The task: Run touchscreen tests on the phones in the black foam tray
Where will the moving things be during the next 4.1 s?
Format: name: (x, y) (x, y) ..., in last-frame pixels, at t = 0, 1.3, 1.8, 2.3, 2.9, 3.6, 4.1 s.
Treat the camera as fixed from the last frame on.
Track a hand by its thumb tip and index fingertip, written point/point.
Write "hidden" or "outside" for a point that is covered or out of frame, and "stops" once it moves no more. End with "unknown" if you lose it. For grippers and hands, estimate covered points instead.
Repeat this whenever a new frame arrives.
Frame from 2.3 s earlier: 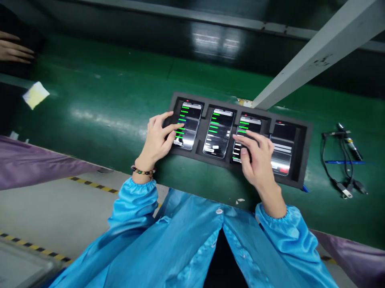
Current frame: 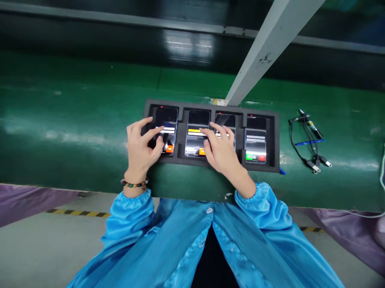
black smartphone: (165, 130) (159, 135) (163, 138) stops
left hand: (160, 137)/(165, 130) (156, 100)/(155, 109) (191, 114)/(185, 119) (192, 115)/(187, 119) (199, 119)/(194, 119) (182, 115)/(184, 117) (197, 138)/(192, 118)
right hand: (209, 141)/(200, 132) (272, 121)/(267, 120) (264, 122)/(261, 118) (230, 121)/(229, 119) (232, 124)/(230, 119) (275, 126)/(267, 119) (288, 146)/(276, 141)

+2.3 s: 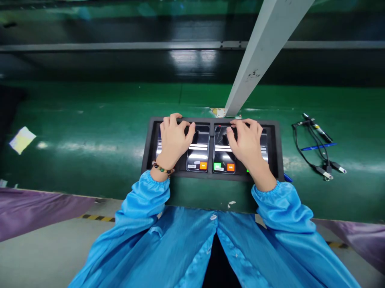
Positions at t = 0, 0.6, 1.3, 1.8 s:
left hand: (193, 124)/(190, 128) (199, 128)/(196, 128) (181, 127)/(184, 128) (199, 146)/(193, 127)
right hand: (230, 128)/(230, 127) (232, 131)/(230, 126) (274, 133)/(267, 126) (290, 152)/(279, 146)

